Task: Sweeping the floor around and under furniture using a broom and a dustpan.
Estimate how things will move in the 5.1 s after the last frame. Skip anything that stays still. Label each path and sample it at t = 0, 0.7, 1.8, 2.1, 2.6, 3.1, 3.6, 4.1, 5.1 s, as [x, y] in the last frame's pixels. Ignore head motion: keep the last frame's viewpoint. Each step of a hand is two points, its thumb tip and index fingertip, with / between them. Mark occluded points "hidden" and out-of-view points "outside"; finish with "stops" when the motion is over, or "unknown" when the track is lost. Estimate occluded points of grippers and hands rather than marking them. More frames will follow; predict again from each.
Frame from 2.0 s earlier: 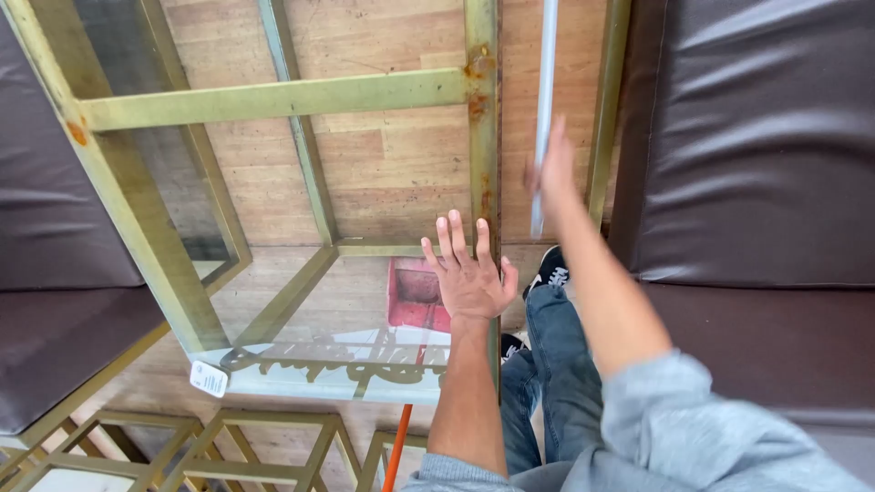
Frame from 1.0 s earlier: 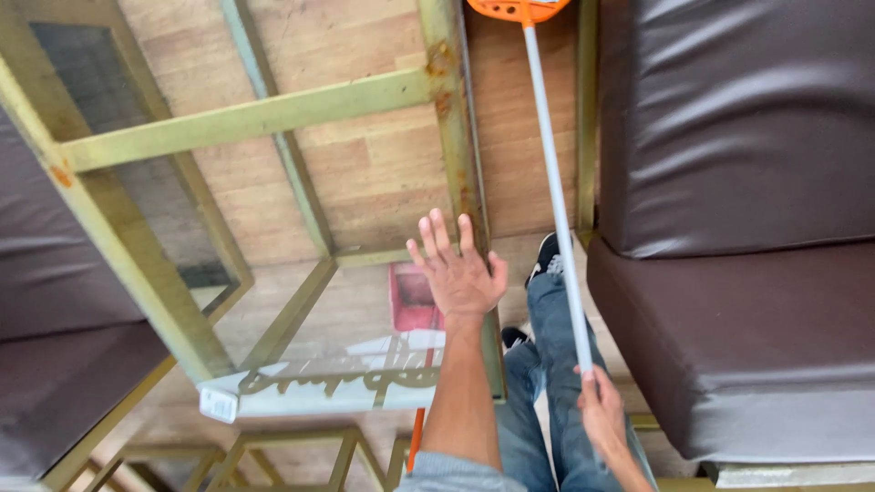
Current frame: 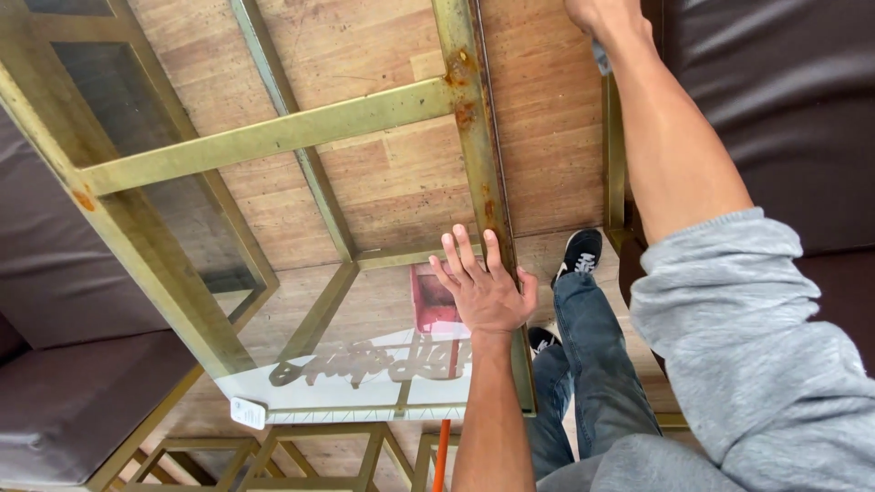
broom with grey handle, orange head and black bristles: [600, 57] [565, 136] [584, 44] [559, 108] [570, 103] [582, 37] [567, 109] [580, 208] [569, 172]
right hand: [583, 2]/outside [595, 348]/[590, 341] [589, 120]/[595, 97] [584, 284]/[573, 283] [581, 253]/[566, 269] outside [573, 180]/[577, 187] [633, 411]/[630, 419] [579, 250]/[578, 258]

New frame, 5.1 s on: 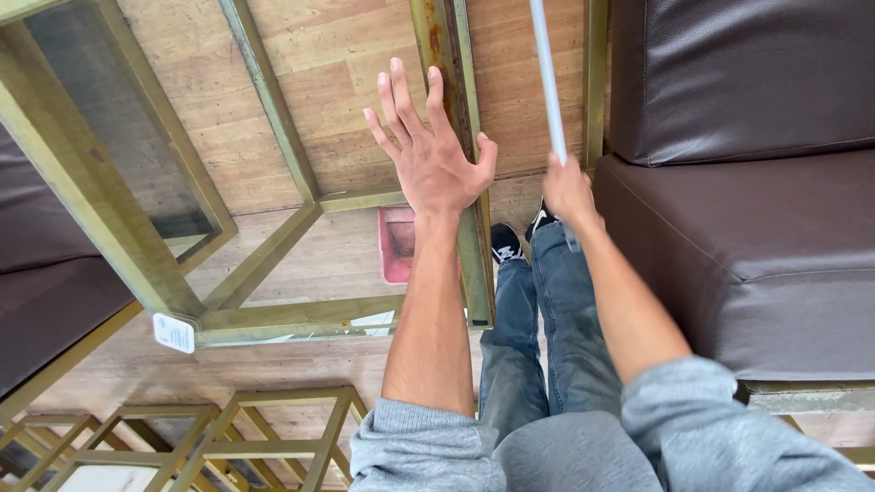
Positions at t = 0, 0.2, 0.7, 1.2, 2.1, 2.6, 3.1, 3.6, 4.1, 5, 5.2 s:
broom with grey handle, orange head and black bristles: [545, 61] [554, 102] [565, 227] [569, 183] [585, 305] [606, 375] outside outside outside [582, 316] [581, 336]
pink dustpan with long orange handle: [399, 243] [399, 243] [399, 243] [399, 243] [428, 253] [447, 274] [458, 313] [409, 364] [416, 332] [487, 306] [491, 307]
left hand: [482, 141]/[431, 70] [489, 143]/[438, 66] [510, 275]/[500, 250] [441, 424]/[408, 410] [406, 395]/[403, 383] [428, 439]/[421, 428] outside outside [366, 478]/[369, 473] [467, 461]/[464, 453] [476, 473]/[473, 467]
right hand: [554, 154]/[554, 170] [569, 246]/[574, 259] [610, 416]/[607, 432] [608, 348]/[588, 356] [648, 463]/[651, 463] outside outside outside outside [621, 388]/[610, 370] [632, 440]/[627, 419]

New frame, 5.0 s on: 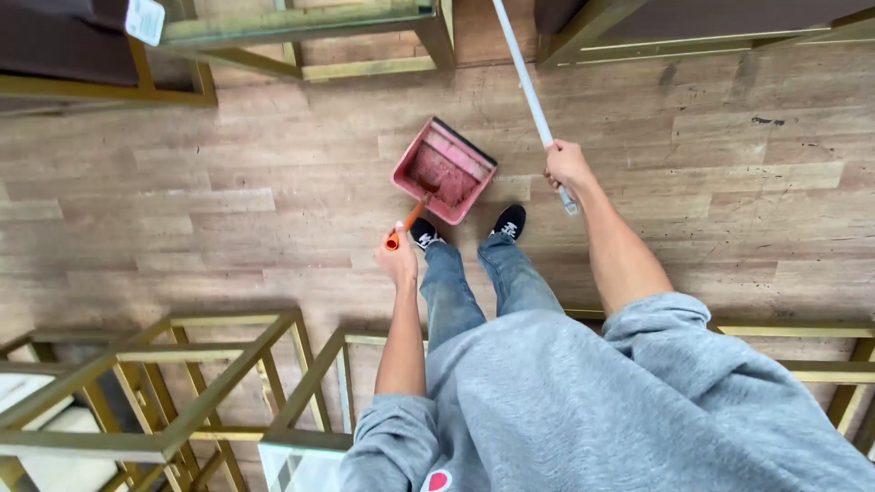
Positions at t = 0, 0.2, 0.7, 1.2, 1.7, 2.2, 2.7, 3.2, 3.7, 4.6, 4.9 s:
broom with grey handle, orange head and black bristles: [517, 57] [516, 85] [522, 166] [458, 264] [482, 192] [466, 276] [533, 173] [523, 277] [500, 213] [538, 279] [541, 283]
pink dustpan with long orange handle: [443, 171] [448, 171] [448, 183] [426, 196] [412, 211] [415, 215] [429, 239] [430, 247] [430, 246] [410, 251] [372, 255]
left hand: [401, 223]/[399, 226] [408, 241]/[407, 240] [423, 242]/[424, 241] [412, 248]/[416, 246] [395, 264]/[400, 263] [403, 258]/[409, 259] [412, 300]/[417, 295] [416, 303]/[418, 298] [423, 316]/[425, 310] [359, 298]/[366, 291] [317, 286]/[325, 280]
right hand: [551, 148]/[543, 145] [560, 210]/[558, 205] [558, 283]/[558, 279] [511, 397]/[505, 385] [500, 304]/[495, 311] [557, 422]/[544, 416] [601, 279]/[594, 285] [643, 376]/[637, 379] [596, 319]/[601, 311] [633, 434]/[618, 433] [541, 400]/[538, 388]

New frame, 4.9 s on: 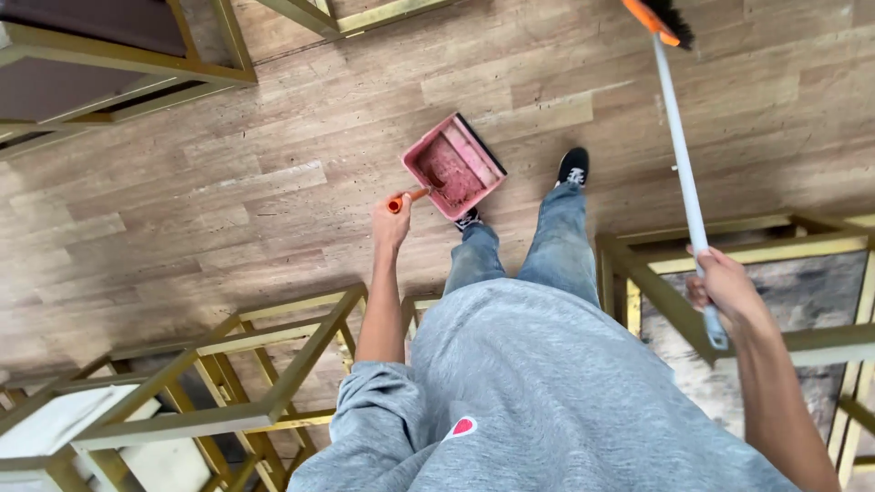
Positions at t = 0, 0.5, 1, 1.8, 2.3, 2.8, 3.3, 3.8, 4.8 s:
broom with grey handle, orange head and black bristles: [674, 120] [522, 202] [505, 205] [498, 221] [547, 217] [873, 137] outside [728, 39] [402, 157]
pink dustpan with long orange handle: [453, 167] [409, 152] [409, 151] [404, 152] [416, 154] [427, 135] [474, 102] [452, 29] [371, 50]
left hand: [407, 195]/[411, 193] [391, 183]/[399, 175] [388, 181]/[393, 174] [389, 178]/[394, 174] [380, 180]/[385, 175] [368, 178]/[365, 170] [368, 123]/[357, 122] [358, 69]/[345, 67] [333, 61]/[342, 64]
right hand: [698, 255]/[686, 249] [544, 306]/[546, 306] [592, 332]/[592, 344] [550, 339]/[547, 334] [606, 365]/[585, 352] [831, 232]/[819, 235] [750, 76]/[748, 73] [671, 149]/[656, 165] [420, 307]/[437, 295]

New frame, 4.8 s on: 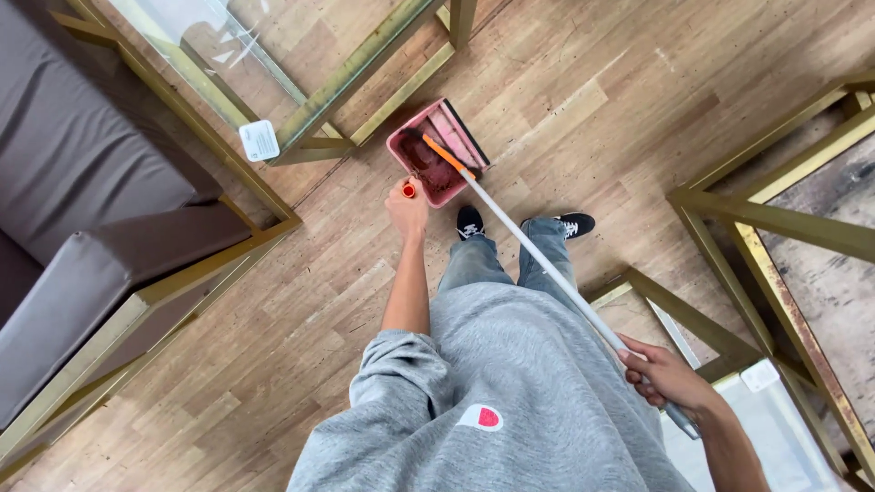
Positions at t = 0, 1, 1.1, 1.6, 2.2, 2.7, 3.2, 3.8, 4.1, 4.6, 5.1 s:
broom with grey handle, orange head and black bristles: [514, 228] outside outside [753, 129] [671, 272] [866, 146] [750, 205] [633, 360] [684, 350] [826, 251] [731, 283]
pink dustpan with long orange handle: [436, 153] [527, 170] [541, 172] [552, 212] [552, 228] [576, 235] [561, 257] [549, 273] [568, 279] [602, 290] [581, 290]
left hand: [411, 179]/[413, 177] [475, 239]/[478, 235] [499, 247]/[500, 243] [527, 261]/[525, 255] [539, 272]/[539, 266] [551, 291]/[551, 288] [541, 313]/[537, 306] [540, 312]/[541, 308] [550, 322]/[552, 322] [578, 335]/[578, 330] [566, 348]/[565, 342]
right hand: [621, 356]/[618, 335] outside outside [752, 236]/[756, 229] [817, 342]/[780, 316] outside [746, 287]/[747, 272] [714, 469]/[702, 436] [784, 475]/[765, 434] [780, 318]/[789, 304] [711, 367]/[714, 353]

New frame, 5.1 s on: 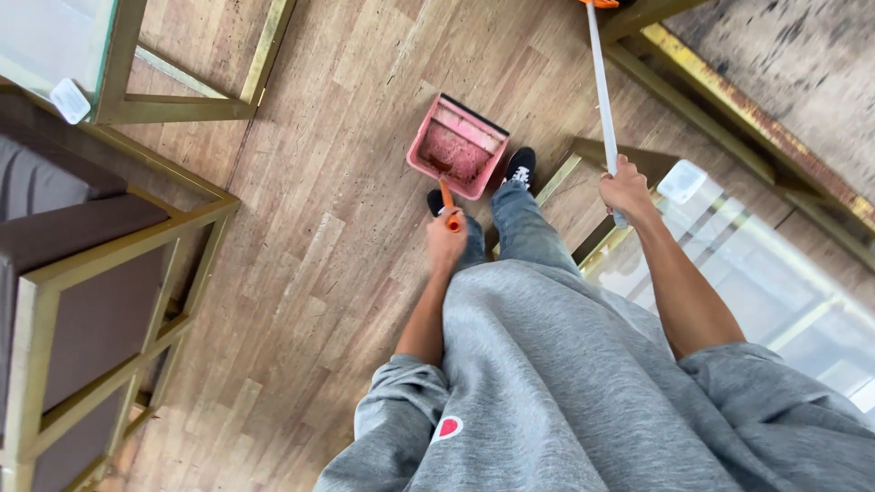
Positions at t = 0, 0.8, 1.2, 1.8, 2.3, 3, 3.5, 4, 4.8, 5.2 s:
broom with grey handle, orange head and black bristles: [599, 68] [508, 233] [607, 119] [536, 113] [418, 203] outside [621, 12] [594, 15] [424, 141] [402, 213]
pink dustpan with long orange handle: [457, 146] [457, 177] [457, 179] [409, 167] [380, 172] [399, 149] [457, 31] outside outside [479, 64]
left hand: [461, 214]/[463, 209] [472, 229]/[475, 233] [434, 216]/[437, 215] [401, 199]/[404, 199] [373, 210]/[377, 209] [358, 192]/[365, 188] [362, 100]/[369, 101] outside outside outside
right hand: [606, 174]/[616, 162] [579, 359]/[577, 336] [615, 229]/[626, 209] [540, 237]/[551, 217] [482, 340]/[494, 319] [613, 142]/[607, 141] [586, 114]/[598, 113] [555, 169]/[560, 170] [264, 221]/[254, 223] [232, 235]/[217, 238]

